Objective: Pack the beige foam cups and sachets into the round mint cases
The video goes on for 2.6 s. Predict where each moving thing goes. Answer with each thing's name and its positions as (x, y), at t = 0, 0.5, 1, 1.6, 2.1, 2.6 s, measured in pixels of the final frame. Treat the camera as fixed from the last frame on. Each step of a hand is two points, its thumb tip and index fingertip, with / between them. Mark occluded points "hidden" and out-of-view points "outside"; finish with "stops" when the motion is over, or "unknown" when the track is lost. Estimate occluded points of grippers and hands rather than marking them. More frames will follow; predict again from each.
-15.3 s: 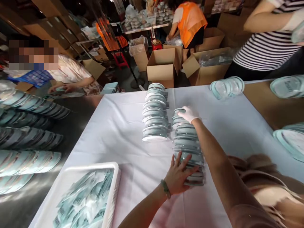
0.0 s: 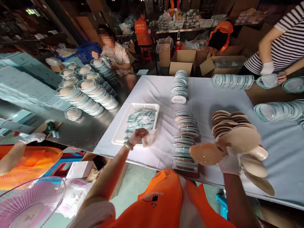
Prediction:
pair of beige foam cups: (226, 146) (181, 149) (188, 147) hidden hidden hidden
left hand: (151, 133)/(149, 135) (182, 140)/(181, 135) (185, 155)/(174, 144) (187, 156)/(176, 145) stops
right hand: (223, 142)/(214, 138) (187, 159)/(185, 145) (195, 150)/(192, 143) (193, 157)/(192, 156) (197, 162)/(195, 159) (195, 160)/(193, 154)

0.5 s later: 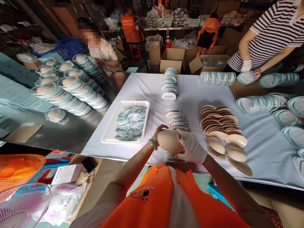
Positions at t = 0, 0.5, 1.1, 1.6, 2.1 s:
pair of beige foam cups: (170, 141) (178, 140) hidden hidden hidden
left hand: (170, 131)/(170, 128) (176, 147)/(165, 139) (178, 149)/(167, 140) stops
right hand: (176, 149)/(174, 137) (185, 142)/(182, 136) (184, 149)/(182, 148) (188, 153)/(186, 151) (185, 152)/(184, 146)

